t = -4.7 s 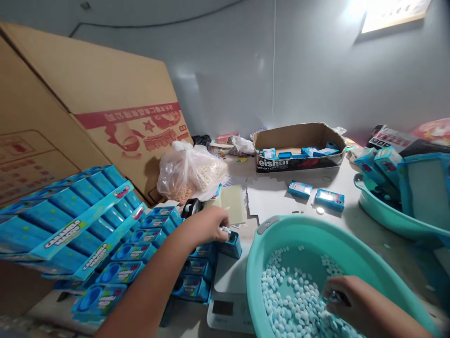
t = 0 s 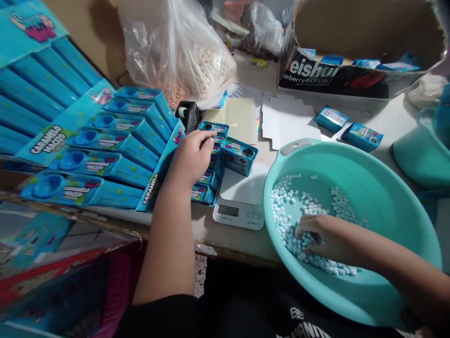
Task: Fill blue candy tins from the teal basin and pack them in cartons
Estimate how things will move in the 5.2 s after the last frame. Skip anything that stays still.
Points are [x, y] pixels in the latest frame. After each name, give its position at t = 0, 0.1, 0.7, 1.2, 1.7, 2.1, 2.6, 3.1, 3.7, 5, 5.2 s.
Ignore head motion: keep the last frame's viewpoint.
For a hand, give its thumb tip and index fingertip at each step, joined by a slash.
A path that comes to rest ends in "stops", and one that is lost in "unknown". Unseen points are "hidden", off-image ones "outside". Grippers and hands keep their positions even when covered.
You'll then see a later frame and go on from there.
blue candy tin: [238, 156] [238, 156] [244, 156] [289, 171] [246, 159] [247, 161] [246, 160] [246, 162] [260, 158] [252, 160] [244, 160]
left hand: [212, 139]/[219, 133] [212, 139]/[219, 134] [246, 167]/[236, 148] [270, 174]/[295, 162] [248, 167]/[243, 148] [242, 148]/[236, 137] [233, 142]/[234, 139] [250, 171]/[246, 151] [255, 171]/[266, 171] [256, 170]/[254, 155] [245, 169]/[248, 147]
right hand: [308, 251]/[299, 243] [307, 251]/[299, 244] [303, 231]/[294, 221] [309, 224]/[299, 215] [311, 223]/[301, 215] [312, 240]/[300, 222] [318, 248]/[307, 238] [320, 248]/[311, 241] [317, 248]/[304, 234] [309, 234]/[302, 223] [307, 234]/[301, 223]

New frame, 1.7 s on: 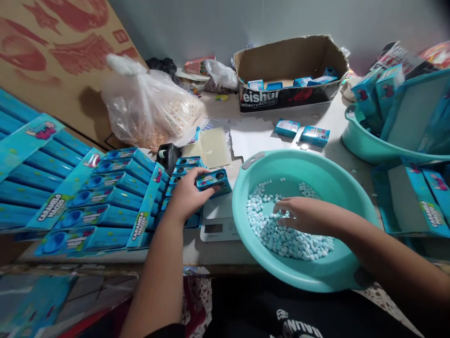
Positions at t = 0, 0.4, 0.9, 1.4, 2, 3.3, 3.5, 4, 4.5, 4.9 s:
left hand: [218, 187]/[211, 172] [206, 174]/[203, 165] [198, 171]/[201, 167] [221, 189]/[214, 174] [219, 190]/[226, 188] [221, 188]/[217, 177] [217, 189]/[215, 170] [203, 175]/[196, 160] [194, 170]/[193, 161] [216, 184]/[214, 176]
right hand: [280, 221]/[275, 216] [286, 235]/[277, 222] [294, 241]/[286, 235] [296, 241]/[289, 237] [292, 241]/[282, 232] [282, 231]/[279, 222] [281, 231]/[278, 223] [296, 252]/[287, 241] [298, 250]/[291, 240] [293, 238]/[287, 232]

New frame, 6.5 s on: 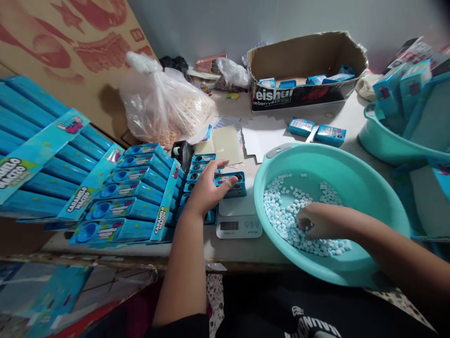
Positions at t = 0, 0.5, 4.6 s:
left hand: [237, 178]/[230, 163] [240, 189]/[236, 168] unknown

